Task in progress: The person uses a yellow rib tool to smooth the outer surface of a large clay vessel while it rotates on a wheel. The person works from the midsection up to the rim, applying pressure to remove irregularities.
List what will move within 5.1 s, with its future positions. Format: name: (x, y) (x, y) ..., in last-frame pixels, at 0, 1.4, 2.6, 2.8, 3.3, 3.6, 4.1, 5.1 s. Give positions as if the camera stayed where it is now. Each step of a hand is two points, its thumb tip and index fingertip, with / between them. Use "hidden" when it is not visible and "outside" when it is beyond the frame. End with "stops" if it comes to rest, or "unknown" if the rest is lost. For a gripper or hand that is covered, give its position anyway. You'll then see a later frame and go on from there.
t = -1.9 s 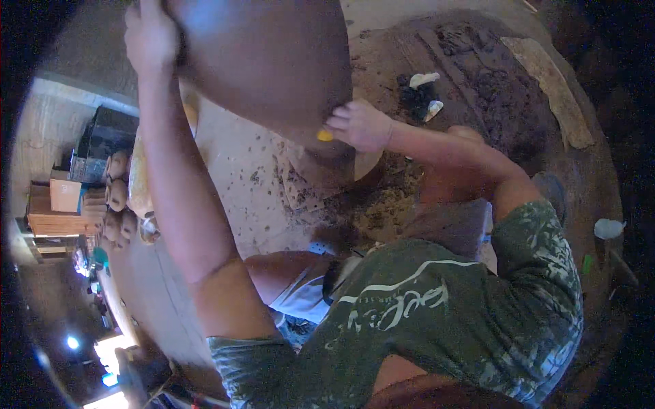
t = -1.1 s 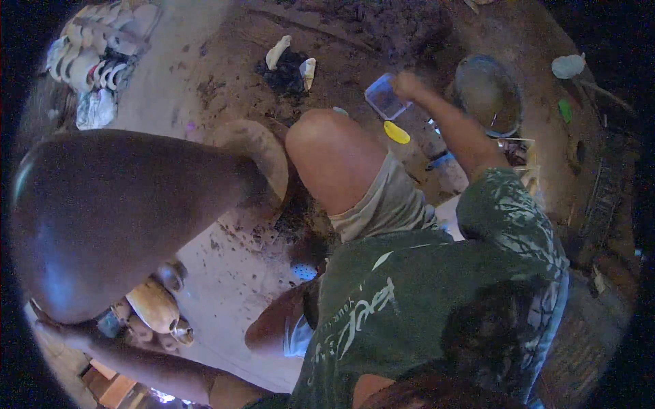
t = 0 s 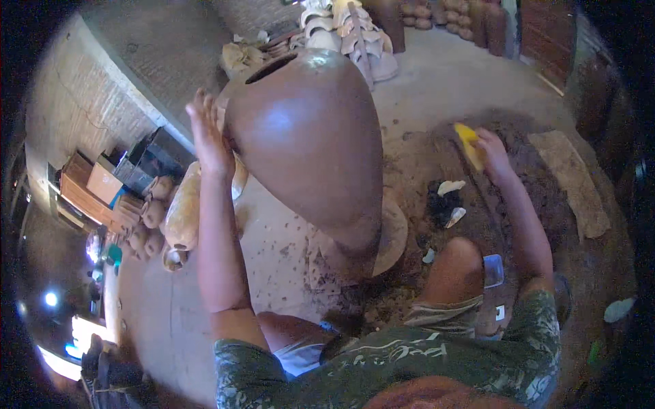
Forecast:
oval yellow rib tool: (469, 145) (316, 41) (330, 62) (267, 159) (341, 98) (320, 144) (287, 185) (319, 150)
left hand: (192, 108)/(203, 93) (231, 136)/(239, 124) (218, 119)/(216, 106) (219, 115)/(224, 102) (215, 105)/(220, 88) (213, 104)/(212, 86) (215, 99)/(213, 81) (214, 88)/(220, 73)
right hand: (472, 145)/(466, 141) (347, 41)/(350, 36) (352, 58)/(351, 52) (304, 152)/(295, 144) (357, 112)/(355, 97) (346, 149)/(337, 138) (310, 181)/(303, 171) (339, 156)/(327, 145)

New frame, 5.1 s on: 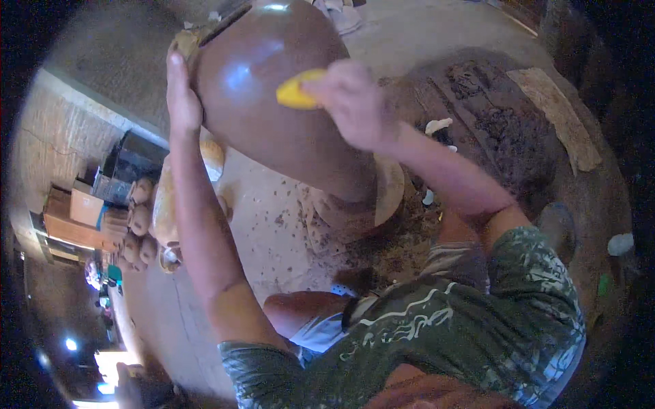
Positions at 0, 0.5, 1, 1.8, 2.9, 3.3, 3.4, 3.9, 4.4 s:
large brown clay vessel: (287, 97) (289, 105) (292, 102) (292, 104) (292, 115) (294, 119) (285, 117) (284, 125) (287, 115)
oval yellow rib tool: (301, 90) (330, 94) (367, 171) (331, 71) (342, 168) (286, 89) (302, 123) (282, 109) (347, 179)
left hand: (170, 54)/(175, 44) (174, 51)/(184, 40) (177, 48)/(178, 41) (191, 41)/(177, 39) (183, 32)/(174, 32) (169, 106)/(190, 91) (173, 111)/(195, 91) stops
right hand: (321, 97)/(306, 87) (357, 105)/(339, 95) (375, 167)/(360, 165) (357, 80)/(347, 71) (359, 178)/(341, 172) (321, 103)/(299, 94) (328, 131)/(308, 123) (327, 126)/(301, 120) (365, 171)/(350, 171)

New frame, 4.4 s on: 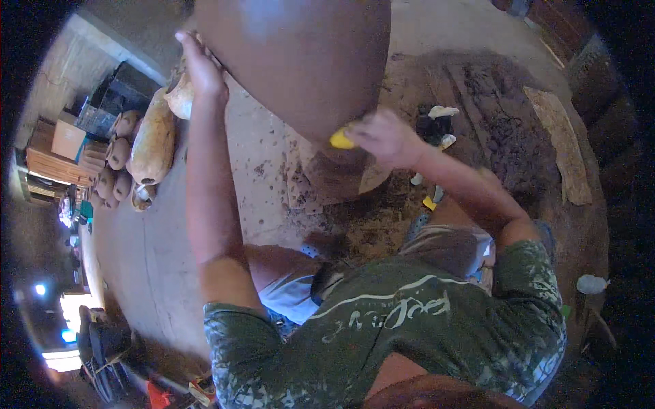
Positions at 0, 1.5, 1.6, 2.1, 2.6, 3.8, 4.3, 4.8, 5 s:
large brown clay vessel: (302, 56) (304, 50) (306, 54) (321, 47) (320, 50) (308, 46) (312, 47) (315, 40) (303, 47)
oval yellow rib tool: (347, 136) (334, 81) (314, 7) (352, 123) (360, 129) (342, 60) (367, 97) (383, 124) outside
left hand: (178, 31)/(206, 13) outside outside outside outside outside outside outside outside
right hand: (368, 133)/(352, 130) (361, 93)/(346, 79) (349, 36)/(331, 17) (365, 123)/(350, 112) (371, 140)/(354, 129) (364, 80)/(350, 61) outside (401, 113)/(390, 109) (412, 22)/(398, 6)

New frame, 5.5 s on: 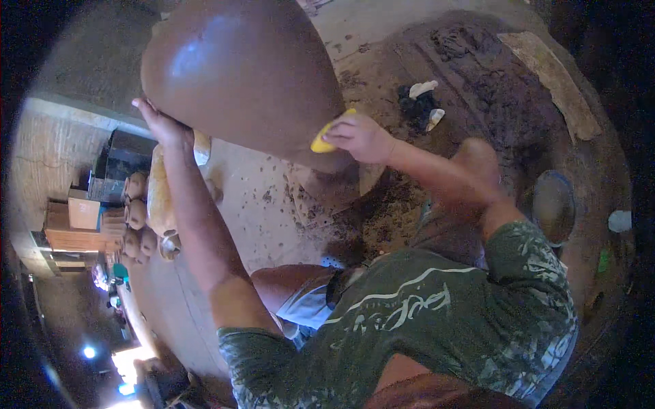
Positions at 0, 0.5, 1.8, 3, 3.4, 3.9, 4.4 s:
large brown clay vessel: (249, 82) (244, 86) (270, 67) (191, 108) (178, 121) (168, 132) (156, 143)
round pottery wheel: (343, 179) (343, 179) (329, 176) (288, 188) (285, 191) (279, 194) (275, 196)
oval yellow rib tool: (330, 136) (276, 90) outside outside outside outside outside
left hand: (131, 105)/(156, 77) (134, 103)/(157, 74) (252, 150)/(254, 152) (258, 157)/(196, 139) (242, 156)/(177, 141) (227, 147)/(161, 140) (217, 148)/(149, 147)
right hand: (342, 142)/(326, 139) (303, 99)/(279, 91) outside outside outside outside outside

